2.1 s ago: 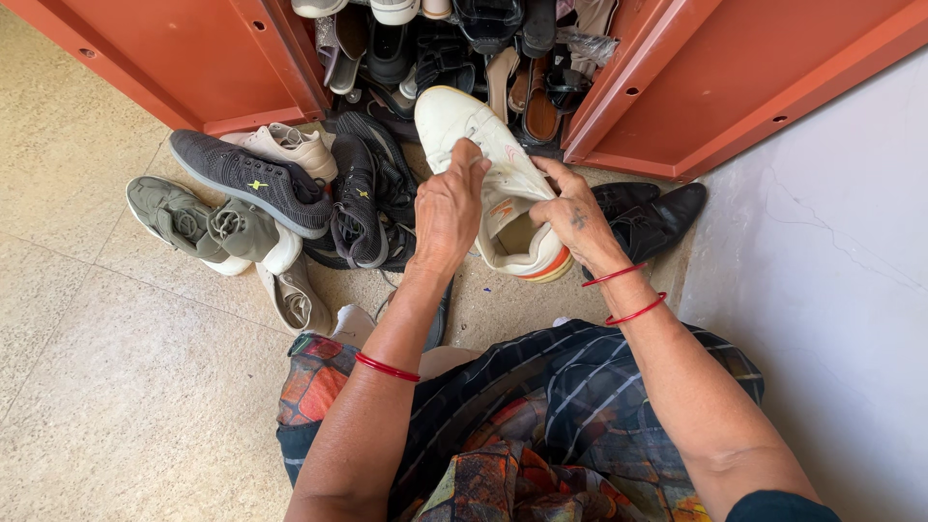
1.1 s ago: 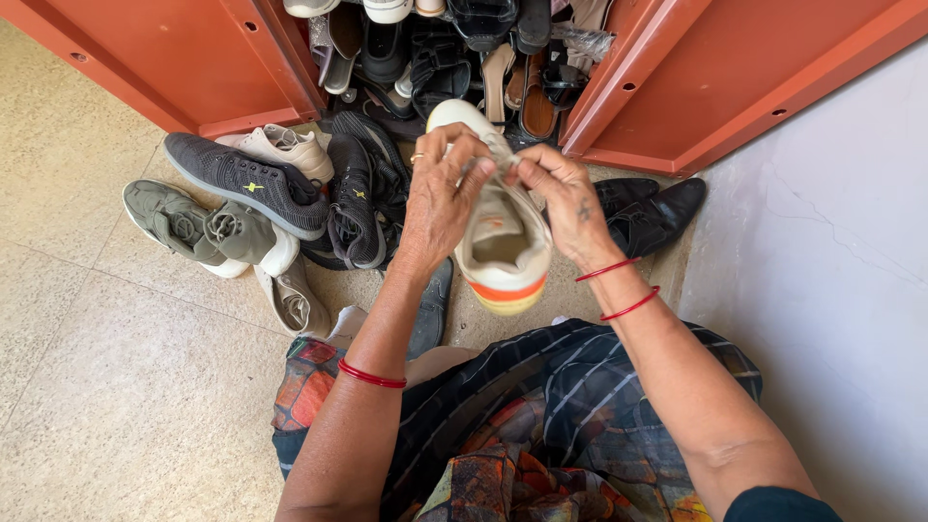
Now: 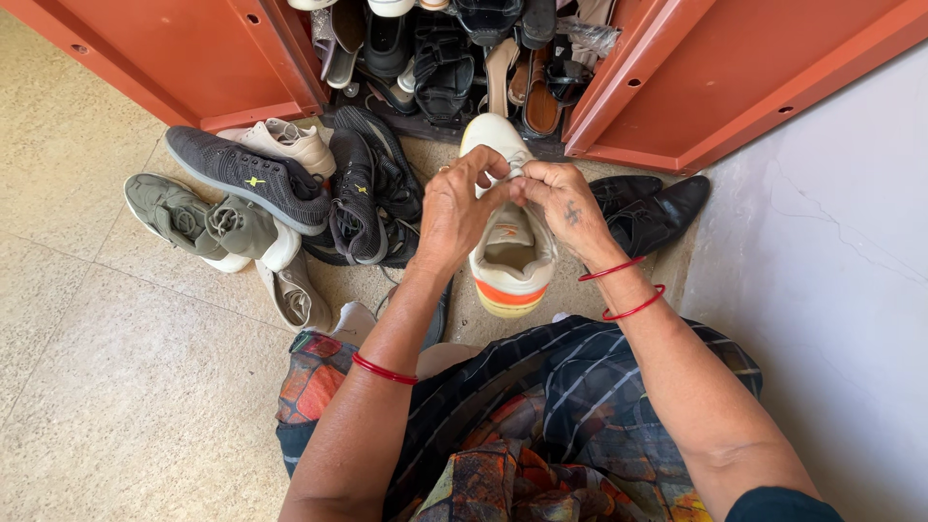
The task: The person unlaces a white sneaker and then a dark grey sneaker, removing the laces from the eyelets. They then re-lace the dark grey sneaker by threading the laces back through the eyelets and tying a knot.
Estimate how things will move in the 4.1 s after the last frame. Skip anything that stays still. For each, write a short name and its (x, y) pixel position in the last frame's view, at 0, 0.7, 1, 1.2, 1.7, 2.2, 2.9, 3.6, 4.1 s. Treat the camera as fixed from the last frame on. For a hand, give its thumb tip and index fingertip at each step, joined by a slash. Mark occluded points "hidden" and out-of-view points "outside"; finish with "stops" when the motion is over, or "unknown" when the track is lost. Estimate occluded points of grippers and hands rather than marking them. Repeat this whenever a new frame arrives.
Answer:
white sneaker with orange and yellow heel: (508, 220) (507, 218) (509, 225) (512, 227) (506, 227) (508, 231) (495, 219) (495, 225) (507, 192)
left hand: (515, 188)/(499, 173) (519, 194)/(495, 177) (518, 194)/(508, 186) (520, 194)/(515, 189) (513, 193)/(506, 184) (513, 196)/(505, 196) (494, 182)/(491, 176) (501, 189)/(496, 181) (465, 155)/(471, 154)
right hand: (516, 181)/(513, 200) (517, 177)/(512, 181) (522, 175)/(516, 180) (524, 175)/(517, 178) (519, 206)/(512, 191) (510, 215)/(524, 209) (603, 135)/(589, 130) (523, 189)/(520, 189) (572, 162)/(568, 160)

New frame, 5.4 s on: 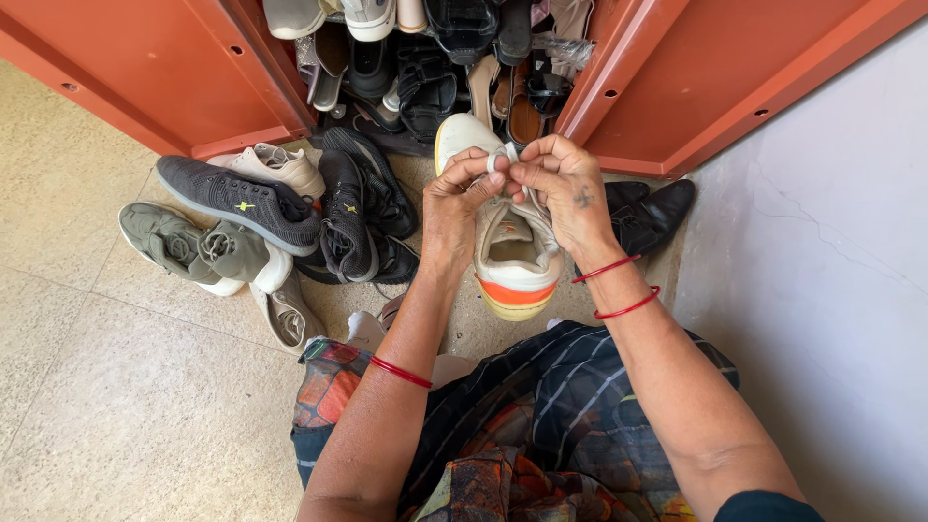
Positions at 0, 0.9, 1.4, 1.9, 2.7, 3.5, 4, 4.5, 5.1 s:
white sneaker with orange and yellow heel: (505, 222) (503, 235) (511, 236) (481, 232) (487, 238) (474, 233) (482, 229) (487, 219) (477, 209)
left hand: (502, 179)/(502, 165) (493, 188)/(460, 164) (516, 197)/(481, 146) (493, 192)/(458, 134) (491, 194)/(468, 152) (481, 190)/(442, 157) (483, 188)/(440, 142) (453, 172)/(427, 133) (467, 159)/(410, 113)
right hand: (517, 165)/(521, 160) (507, 199)/(496, 189) (507, 176)/(514, 171) (497, 210)/(493, 205) (499, 209)/(505, 188) (489, 191)/(502, 193) (500, 191)/(513, 198) (526, 178)/(543, 192) (526, 186)/(525, 196)

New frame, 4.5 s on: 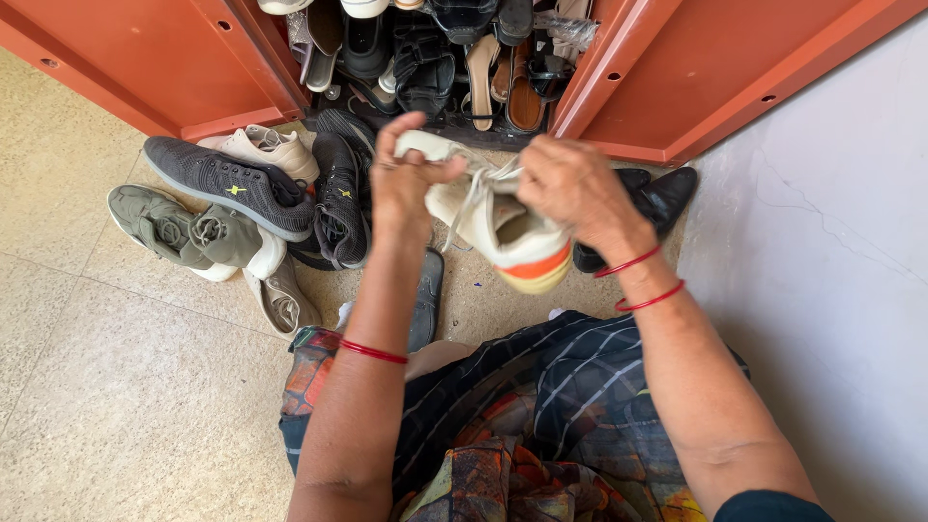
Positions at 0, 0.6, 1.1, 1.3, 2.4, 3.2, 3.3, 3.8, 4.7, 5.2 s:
white sneaker with orange and yellow heel: (486, 210) (475, 199) (497, 199) (546, 167) (619, 181) stops
left hand: (451, 162)/(424, 121) (465, 148)/(406, 101) (508, 165)/(466, 116) (559, 177)/(525, 149) (568, 168)/(577, 167) (336, 152)/(378, 144) (299, 161)/(349, 148) (192, 207)/(228, 193) (121, 226)/(144, 215) (119, 200)/(136, 188)
right hand: (525, 167)/(542, 182) (525, 176)/(525, 187) (537, 214)/(524, 182) (574, 191)/(568, 175) (596, 160)/(580, 164) (455, 142)/(423, 154) (426, 143)/(392, 159) (366, 172)/(341, 191) (312, 209)/(312, 212) (301, 217)/(289, 197)

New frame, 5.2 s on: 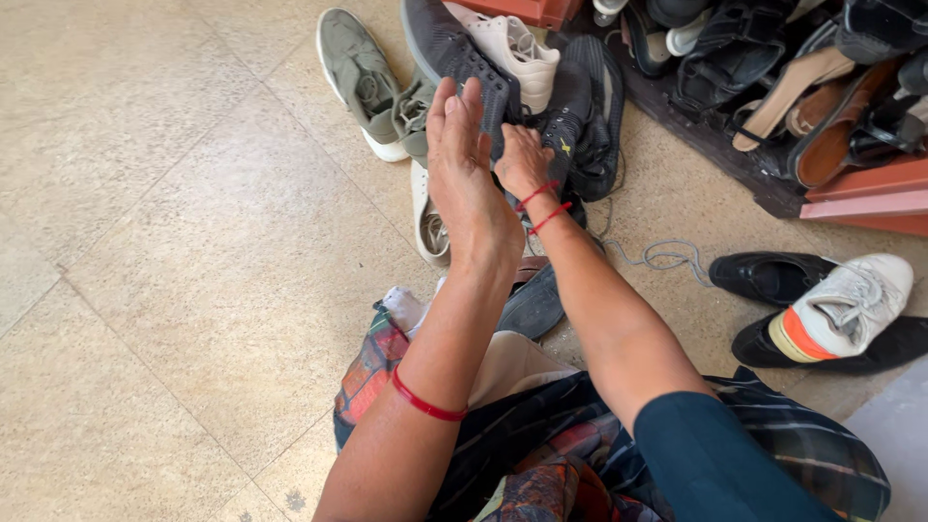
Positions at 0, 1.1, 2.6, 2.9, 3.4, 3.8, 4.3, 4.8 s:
dark grey knit sneaker with yellow logo: (467, 70) (655, 135) outside outside outside outside outside outside
dark grey shoelace: hidden hidden hidden hidden (871, 393) (858, 400) outside outside
left hand: (450, 105)/(446, 82) (694, 168)/(578, 117) outside outside (919, 308)/(904, 236) (927, 293)/(869, 242) outside/(874, 241) (902, 288)/(883, 234)
right hand: (506, 157)/(505, 128) (688, 235)/(704, 216) outside outside outside outside (860, 348)/(872, 353) outside

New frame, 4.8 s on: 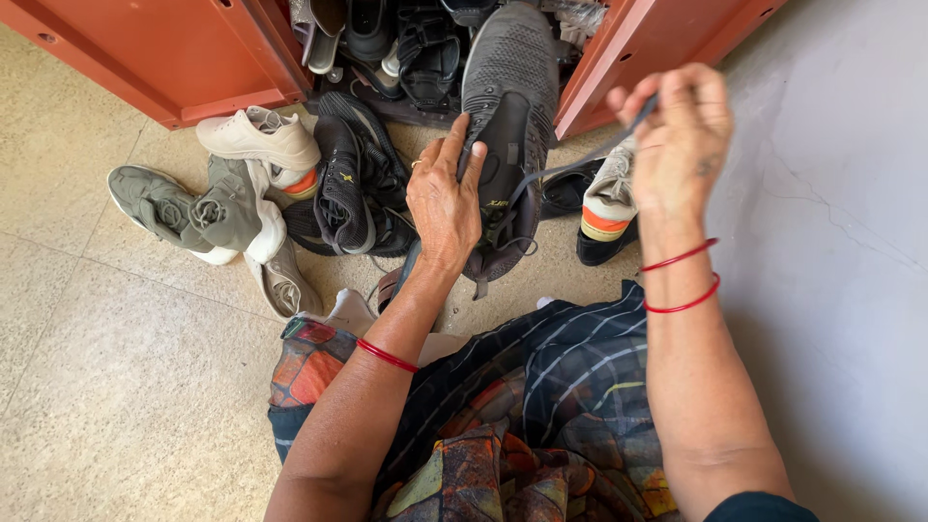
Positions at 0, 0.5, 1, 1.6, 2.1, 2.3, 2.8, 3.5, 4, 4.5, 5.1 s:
dark grey shoelace: (580, 160) (524, 154) (565, 183) (555, 190) (546, 196) (532, 242) (498, 155) (492, 161) (503, 162) (500, 158) (503, 151)
left hand: (480, 144)/(460, 118) (496, 161)/(479, 121) (487, 158)/(468, 115) (468, 156)/(465, 104) (454, 156)/(461, 120) (465, 150)/(463, 119) (478, 159)/(477, 135) (479, 176)/(477, 139) (493, 183)/(491, 145) (489, 183)/(486, 148) (499, 156)/(495, 139)
right hand: (679, 70)/(675, 74) (525, 134)/(520, 130) (600, 105)/(591, 97) (559, 123)/(555, 124) (556, 113)/(560, 96) (527, 153)/(529, 121) (506, 159)/(503, 155) (499, 164)/(493, 167) (505, 158)/(502, 159) (508, 162)/(503, 153) (517, 156)/(512, 153)

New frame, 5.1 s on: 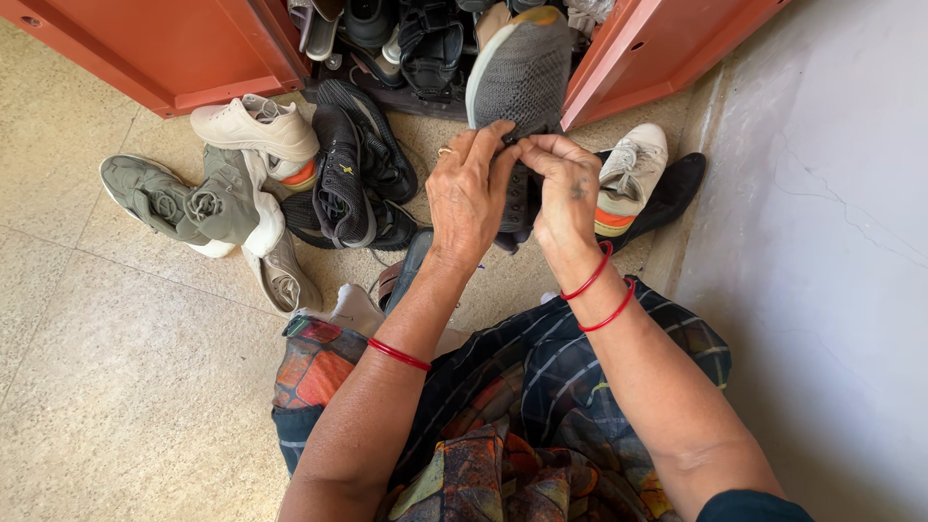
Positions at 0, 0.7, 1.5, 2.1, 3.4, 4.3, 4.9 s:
dark grey knit sneaker with yellow logo: (515, 123) (473, 149) (484, 164) (444, 170) (476, 172) (465, 148) (473, 147)
dark grey shoelace: (513, 142) (444, 119) (485, 157) (472, 178) (538, 151) (564, 110) (510, 109)
left hand: (509, 148)/(506, 129) (364, 81)/(376, 89) (473, 121)/(467, 129) (425, 86)/(421, 102) (436, 86)/(440, 85) (440, 86)/(436, 69) (466, 112)/(462, 147)
right hand: (527, 147)/(522, 144) (493, 143)/(488, 151) (494, 164)/(495, 166) (507, 177)/(497, 166) (539, 120)/(541, 70) (576, 111)/(556, 61) (533, 118)/(540, 134)

